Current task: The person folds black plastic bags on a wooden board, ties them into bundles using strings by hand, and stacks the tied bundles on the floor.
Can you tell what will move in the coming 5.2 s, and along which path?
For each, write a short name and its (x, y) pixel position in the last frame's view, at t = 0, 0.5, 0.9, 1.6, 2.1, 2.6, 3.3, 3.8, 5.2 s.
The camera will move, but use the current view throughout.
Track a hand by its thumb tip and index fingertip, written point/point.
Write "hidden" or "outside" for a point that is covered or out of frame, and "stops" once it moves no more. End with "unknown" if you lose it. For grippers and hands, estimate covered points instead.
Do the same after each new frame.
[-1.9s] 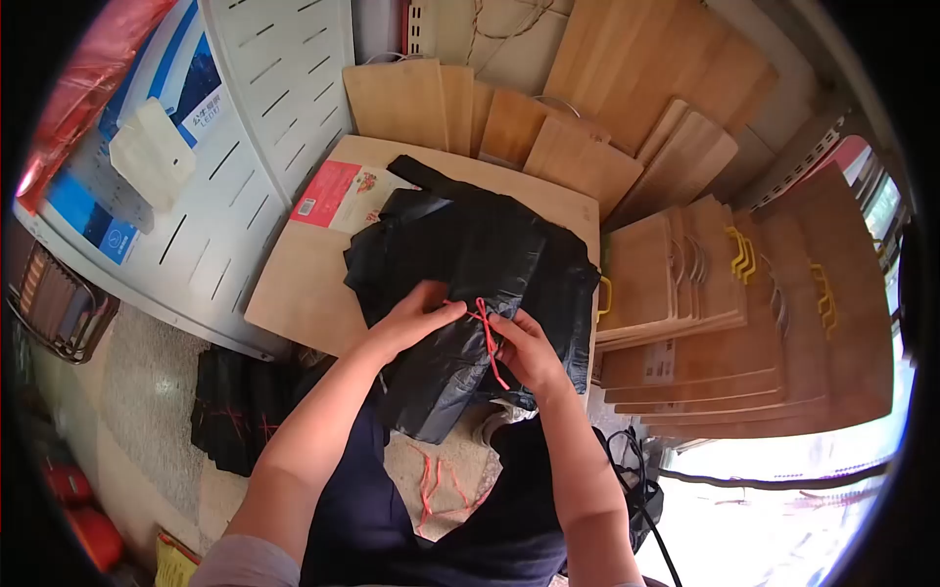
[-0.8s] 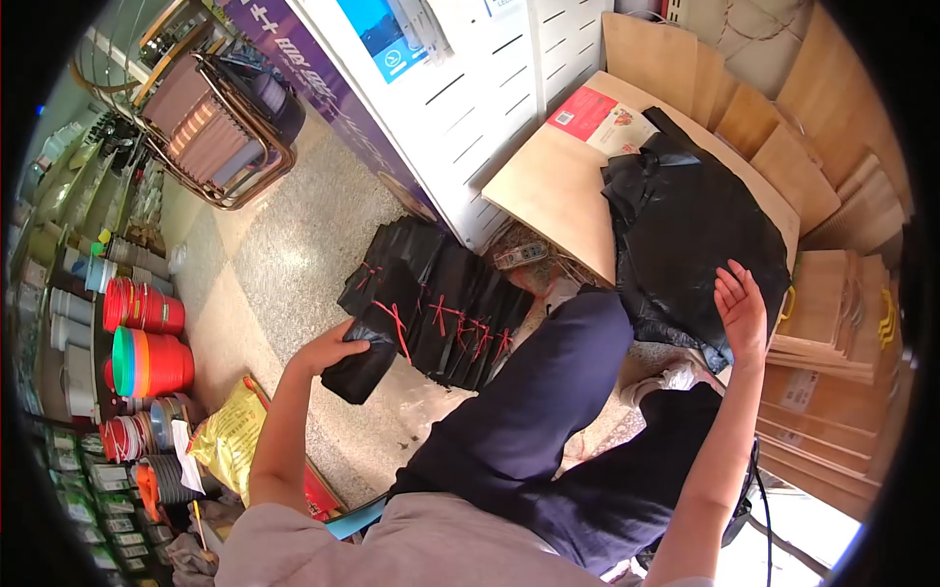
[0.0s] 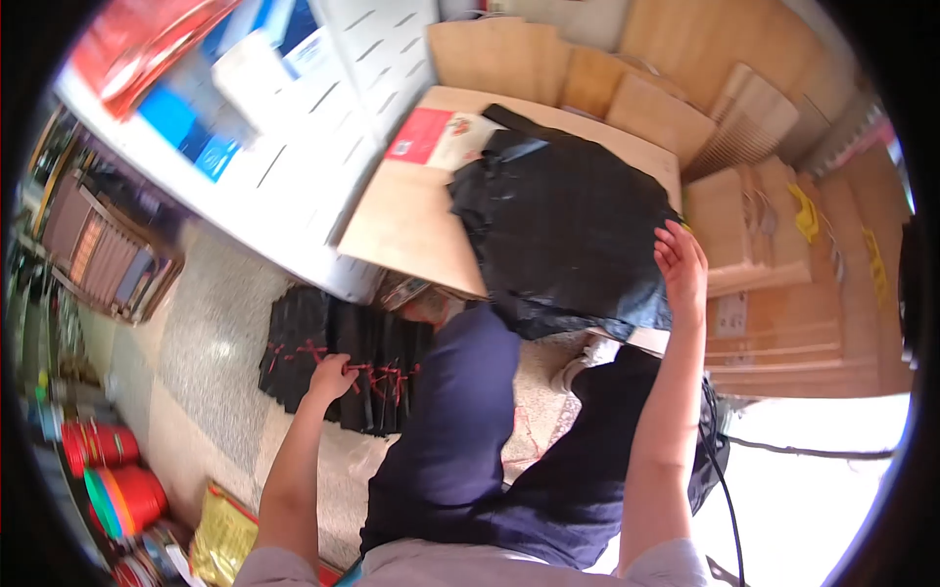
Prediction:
black plastic bag, folded into a bundle: (570, 220) (600, 229) (596, 226) (603, 224) (587, 234) (583, 236) (592, 238) (593, 239) (594, 228)
left hand: (356, 374)/(348, 355) (498, 284)/(524, 258) (520, 254)/(537, 240) (566, 313)/(569, 311) (504, 217)/(497, 199) (505, 236)/(486, 203) (488, 289)/(481, 287) (493, 239)/(510, 254) (528, 253)/(521, 241)
right hand: (682, 230)/(669, 222) (670, 277)/(668, 279) (628, 282)/(613, 303) (625, 267)/(625, 259) (653, 274)/(648, 267) (648, 276)/(663, 255) (645, 303)/(649, 266) (624, 333)/(620, 296) (649, 288)/(652, 277)

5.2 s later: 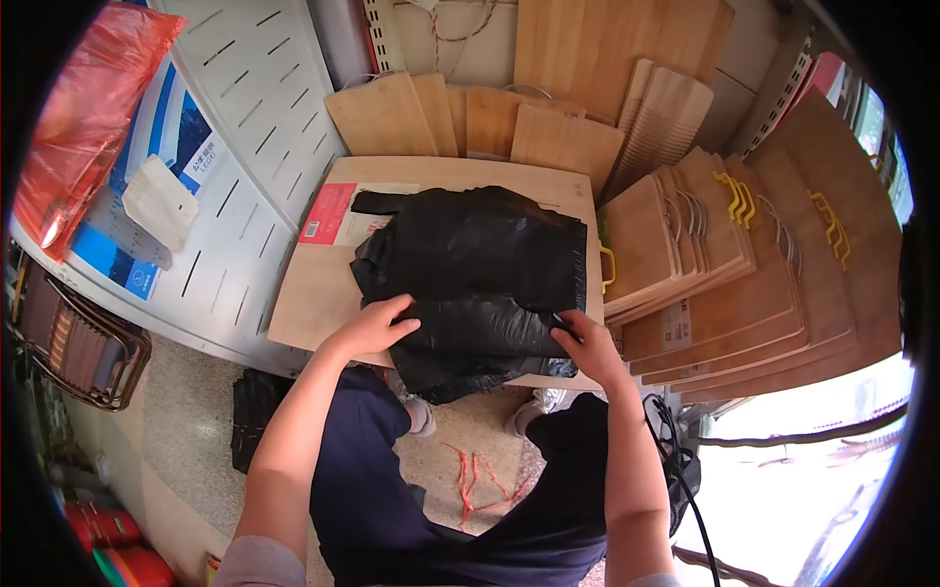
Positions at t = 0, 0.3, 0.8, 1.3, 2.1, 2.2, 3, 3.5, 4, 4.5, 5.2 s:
black plastic bag, folded into a bundle: (482, 286) (481, 285) (476, 269) (470, 277) (463, 308) (470, 314) (478, 312) (493, 303) (497, 303) (487, 290) (474, 301)
left hand: (418, 324)/(413, 312) (427, 320)/(416, 305) (462, 333)/(480, 296) (454, 346)/(483, 321) (451, 330)/(439, 319) (451, 307)/(445, 288) (419, 330)/(436, 288) (429, 275)/(418, 276) (471, 293)/(471, 269) (469, 290)/(453, 264) (477, 309)/(470, 292)
right hand: (554, 333)/(558, 320) (553, 325)/(565, 311) (584, 290)/(580, 308) (553, 218)/(539, 226) (543, 341)/(532, 306) (545, 343)/(532, 311) (573, 337)/(560, 315) (583, 299)/(591, 288) (579, 294)/(596, 280) (602, 384)/(605, 373) (499, 483)/(503, 483)

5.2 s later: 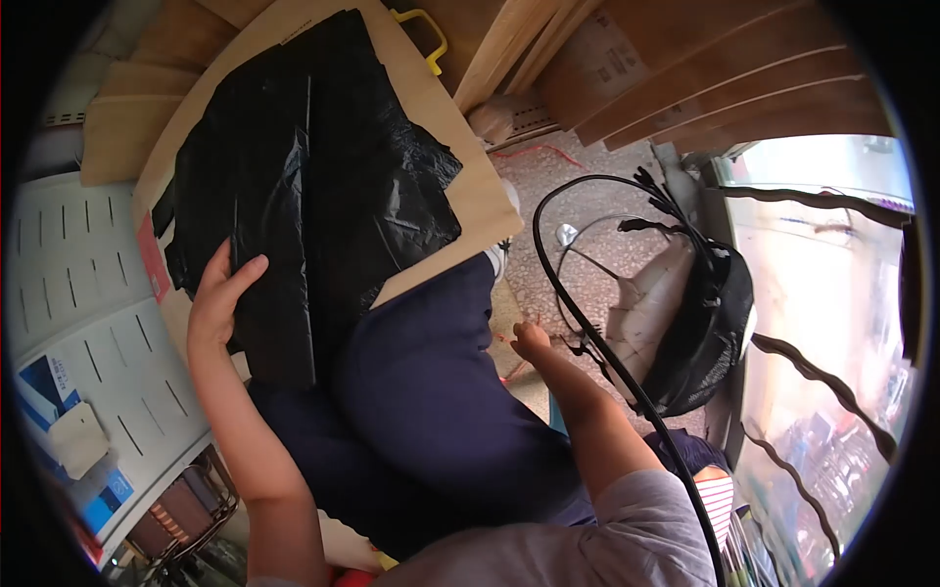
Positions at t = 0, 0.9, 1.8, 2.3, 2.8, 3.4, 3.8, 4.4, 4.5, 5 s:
black plastic bag, folded into a bundle: (275, 235) (262, 246) (193, 278) (231, 259) (239, 290) stops
red string: (513, 367) (501, 341) (286, 310) (349, 243) (307, 243) (212, 236) (203, 238) (241, 261) (241, 253) (246, 266)
left hand: (264, 259)/(260, 232) (244, 238)/(257, 241) (175, 282)/(198, 241) (229, 262)/(235, 279) (231, 283)/(223, 281) (204, 277)/(215, 276) (212, 246)/(208, 250) (244, 257)/(252, 239) (247, 253)/(255, 240) (214, 286)/(218, 293)
right hand: (513, 339)/(518, 334) (514, 352)/(516, 350) (215, 261)/(212, 252) (282, 217)/(292, 214) (286, 226)/(283, 229) (233, 239)/(240, 243) (240, 257)/(245, 261) (247, 263)/(236, 264) (242, 261)/(237, 262) (282, 234)/(282, 229)

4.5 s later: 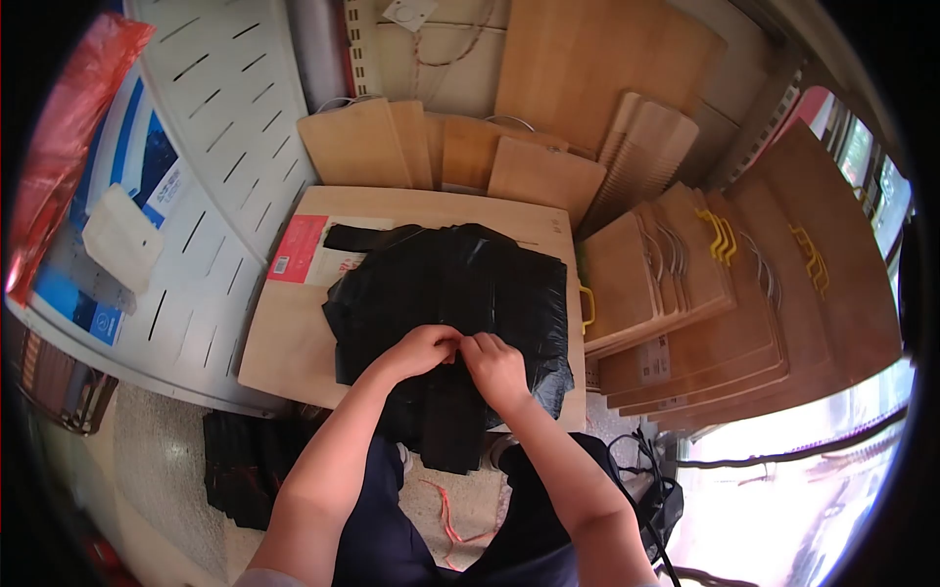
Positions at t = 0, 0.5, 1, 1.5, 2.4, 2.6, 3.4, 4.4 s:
black plastic bag, folded into a bundle: (460, 360) (460, 360) (460, 360) (460, 360) (460, 360) (460, 360) (460, 360) (439, 480)
red string: (458, 345) (452, 353) (454, 352) (458, 334) (449, 342) (444, 342) (451, 363) (450, 469)
left hand: (452, 346)/(461, 344) (416, 342)/(410, 347) (452, 333)/(460, 341) (448, 353)/(447, 352) (450, 361)/(447, 357) (448, 359)/(445, 354) (431, 354)/(423, 352) (411, 524)/(405, 479)
right hand: (466, 351)/(468, 350) (491, 357)/(494, 355) (458, 351)/(450, 356) (463, 350)/(457, 357) (457, 362)/(456, 362) (456, 357)/(456, 353) (474, 363)/(481, 356) (515, 325)/(480, 335)

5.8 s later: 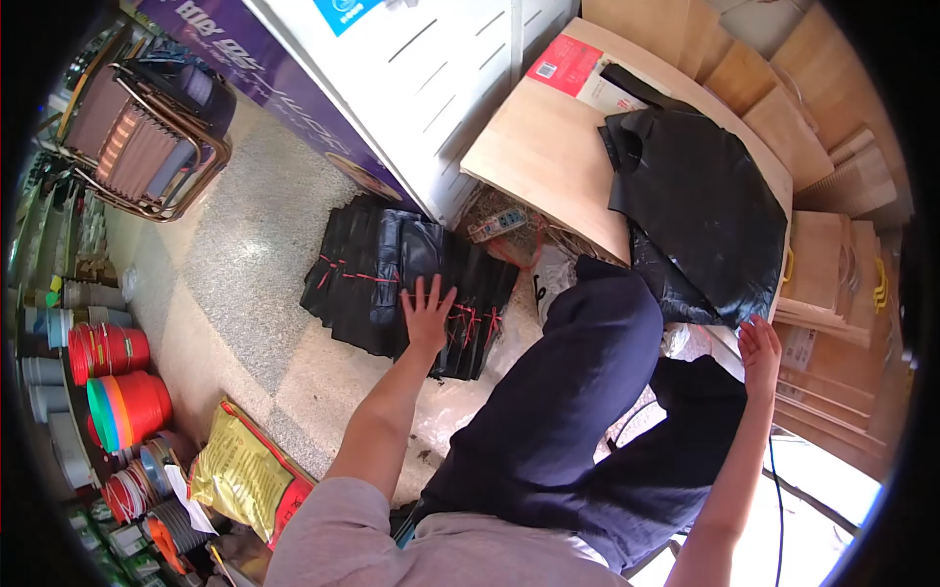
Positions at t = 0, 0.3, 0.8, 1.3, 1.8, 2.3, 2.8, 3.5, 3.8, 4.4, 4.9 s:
black plastic bag, folded into a bundle: (408, 276) (403, 281) (389, 271) stops
left hand: (445, 323)/(454, 290) (432, 336)/(442, 308) (482, 275)/(480, 248) (719, 270)/(735, 246) (678, 268)/(702, 242) (686, 282)/(701, 240) (697, 268)/(712, 225) (649, 283)/(672, 261) (695, 295)/(700, 274) (625, 202)/(603, 179) (662, 219)/(653, 227)
right hand: (761, 322)/(753, 317) (750, 325)/(743, 320) (618, 383)/(619, 384) (619, 383)/(613, 378) (767, 320)/(766, 319) (787, 298)/(778, 288) (798, 281)/(797, 275) (776, 276)/(776, 260) (790, 269)/(759, 261) (762, 291)/(753, 281) (754, 307)/(750, 293)

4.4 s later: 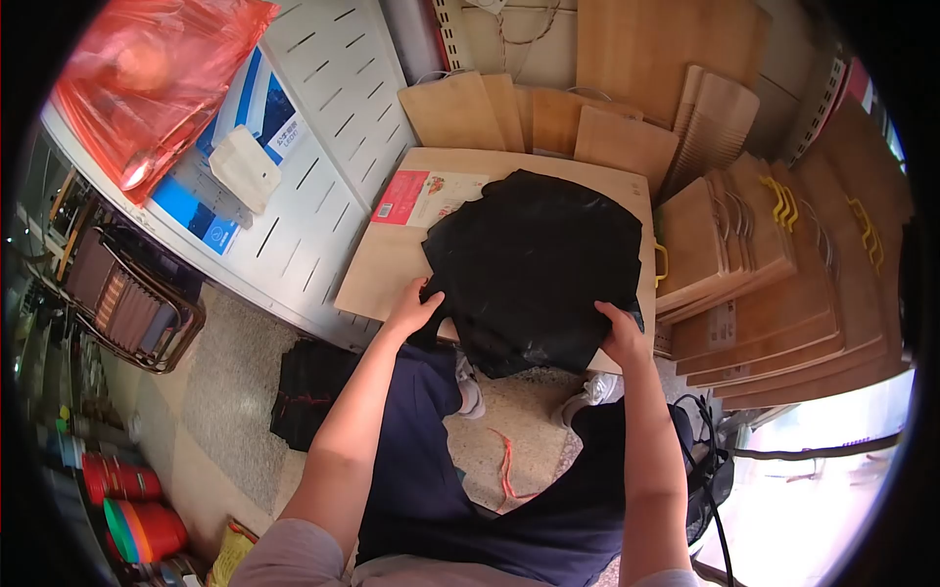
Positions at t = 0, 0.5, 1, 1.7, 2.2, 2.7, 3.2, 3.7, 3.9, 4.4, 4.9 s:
left hand: (442, 293)/(429, 282) (451, 296)/(457, 304) (462, 319)/(485, 288) (459, 323)/(479, 305) (457, 330)/(476, 306) (463, 320)/(465, 311) (484, 293)/(477, 283) (526, 326)/(539, 287) (533, 346)/(557, 310) (532, 329)/(557, 299) (515, 325)/(545, 296)
right hand: (599, 305)/(593, 301) (598, 323)/(599, 312) (599, 330)/(597, 331) (594, 377)/(604, 347) (575, 362)/(578, 317) (588, 350)/(586, 332) (597, 318)/(600, 295) (586, 320)/(601, 296) (587, 322)/(601, 293) (636, 291)/(638, 312) (620, 233)/(599, 241)

